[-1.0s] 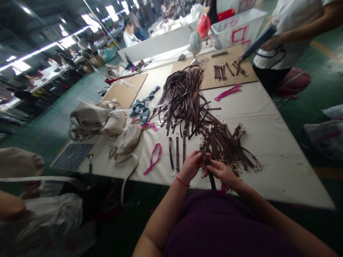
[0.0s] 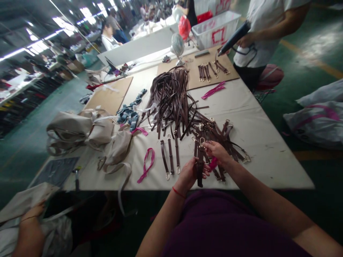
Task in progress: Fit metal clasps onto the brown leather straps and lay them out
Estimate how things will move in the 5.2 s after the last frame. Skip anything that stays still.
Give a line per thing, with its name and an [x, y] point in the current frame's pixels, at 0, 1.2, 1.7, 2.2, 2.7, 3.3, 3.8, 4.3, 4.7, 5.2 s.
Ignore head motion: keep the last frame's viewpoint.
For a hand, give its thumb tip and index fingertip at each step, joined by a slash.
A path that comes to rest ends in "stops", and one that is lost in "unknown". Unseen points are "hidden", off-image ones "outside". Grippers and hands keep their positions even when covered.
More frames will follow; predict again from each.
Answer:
brown leather strap with metal clasp: [200, 164] [198, 166] [197, 164] [190, 166] [197, 165] [198, 161] [194, 168] [174, 173] [165, 155] [164, 158]
small metal snips with pink ribbon: [212, 158] [207, 159] [208, 160] [211, 162] [216, 165] [206, 162] [209, 172] [195, 186] [202, 180] [218, 181]
left hand: [196, 156]/[204, 161] [201, 156]/[202, 158] [199, 156]/[200, 158] [200, 160]/[201, 157] [199, 159]/[197, 159] [200, 161]/[199, 159] [189, 158]/[190, 156] [158, 154]/[158, 152] [173, 152]/[173, 151] [194, 157]/[194, 157]
right hand: [202, 143]/[205, 146] [203, 155]/[205, 158] [205, 151]/[206, 156] [204, 148]/[202, 150] [210, 150]/[208, 151] [201, 159]/[203, 162] [199, 165]/[196, 163] [188, 186]/[186, 188] [195, 176]/[195, 180] [211, 174]/[212, 179]

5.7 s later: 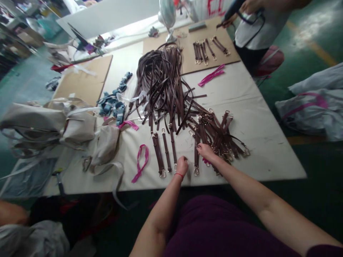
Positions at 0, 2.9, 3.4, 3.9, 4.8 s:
brown leather strap with metal clasp: [197, 153] hidden [192, 148] [185, 159] [197, 155]
small metal snips with pink ribbon: [205, 156] hidden hidden [217, 164] [206, 155]

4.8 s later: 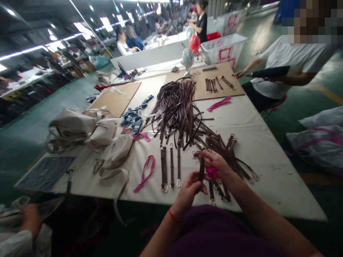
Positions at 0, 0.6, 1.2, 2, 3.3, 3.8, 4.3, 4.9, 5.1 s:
brown leather strap with metal clasp: [202, 170] [201, 181] [202, 184] [199, 187] [203, 187] [205, 187] [206, 187] [202, 187] [199, 189]
small metal snips with pink ribbon: [210, 168] [213, 197] [217, 204] [225, 190] [213, 179] [213, 178] [213, 178] [222, 189] [222, 189]
left hand: [203, 184]/[205, 176] [196, 167]/[196, 163] [196, 171]/[198, 168] [199, 173]/[202, 176] [204, 177]/[207, 179] [206, 177]/[208, 179] [207, 178]/[210, 181] [203, 177]/[206, 180] [199, 176]/[201, 178]
right hand: [204, 151]/[204, 155] [200, 185]/[203, 185] [203, 196]/[205, 196] [218, 178]/[217, 187] [210, 175]/[212, 182] [208, 176]/[212, 181] [209, 176]/[213, 183] [218, 171]/[216, 180] [217, 172]/[216, 181]

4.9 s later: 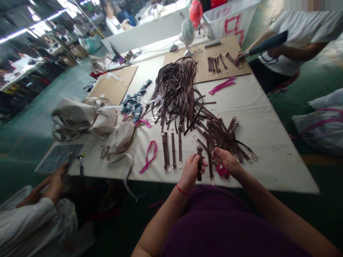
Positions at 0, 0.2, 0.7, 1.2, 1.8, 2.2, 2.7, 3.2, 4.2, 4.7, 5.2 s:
small metal snips with pink ribbon: [219, 166] [219, 166] [207, 160] [207, 158] [205, 156] [205, 157] [206, 157] [212, 162] [204, 151] stops
left hand: [201, 155]/[204, 158] [197, 155]/[199, 157] [197, 154]/[198, 159] [198, 153]/[200, 157] [196, 152]/[197, 156] [197, 153]/[198, 156] [196, 152]/[197, 156] [197, 153]/[196, 155] [198, 152]/[205, 156] [199, 152]/[203, 154] [196, 151]/[201, 152]
right hand: [216, 149]/[214, 158] [214, 151]/[213, 159] [198, 149]/[199, 153] [200, 149]/[202, 156] [204, 158]/[206, 160] [202, 156]/[206, 161] [202, 154]/[206, 161] [207, 149]/[207, 155] [201, 153]/[203, 154] stops

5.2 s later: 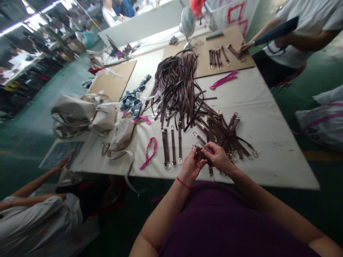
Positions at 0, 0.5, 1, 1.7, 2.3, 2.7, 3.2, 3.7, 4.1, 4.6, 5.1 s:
brown leather strap with metal clasp: [201, 155] [202, 156] [203, 157] [201, 156] [200, 157] [198, 156] [198, 157] [203, 167] [205, 169] stops
small metal snips with pink ribbon: [205, 148] [211, 154] [208, 153] [218, 164] [208, 159] [202, 163] [203, 162] [210, 157] [208, 155] [211, 158] [212, 155]
left hand: [195, 148]/[201, 149] [195, 148]/[202, 149] [197, 150]/[202, 150] [195, 150]/[202, 150] [192, 149]/[197, 150] [199, 153]/[199, 151] [201, 156]/[200, 153] [204, 157]/[207, 161] [207, 161]/[211, 162] [210, 162]/[210, 164] [212, 162]/[214, 162]
right hand: [202, 150]/[204, 152] [209, 155]/[210, 155] [206, 155]/[208, 157] [216, 147]/[213, 155] [205, 162]/[205, 163] [205, 163]/[203, 162] [202, 164]/[199, 162] [205, 157]/[207, 157] [204, 153]/[208, 155] [209, 160]/[211, 160] [213, 156]/[214, 160]

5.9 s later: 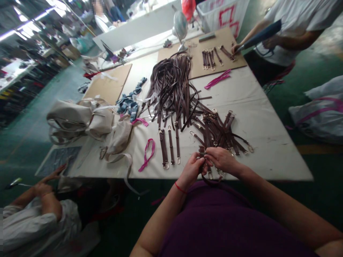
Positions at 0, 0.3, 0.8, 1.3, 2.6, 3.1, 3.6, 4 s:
brown leather strap with metal clasp: [203, 167] [201, 165] [190, 166] [165, 143] [160, 143] stops
brown leather strap with metal clasp: hidden hidden hidden hidden [184, 133] [211, 140] [245, 148] [256, 163]
small metal snips with pink ribbon: [208, 156] [217, 158] [207, 172] [205, 162] hidden hidden [272, 154] [266, 152]
left hand: [206, 158]/[204, 157] [204, 157]/[201, 157] [186, 150]/[185, 150] [168, 137]/[166, 135] [184, 127]/[188, 130] unknown
right hand: [205, 156]/[209, 160] [215, 143]/[213, 150] [202, 177]/[201, 176] [199, 157]/[198, 157] unknown

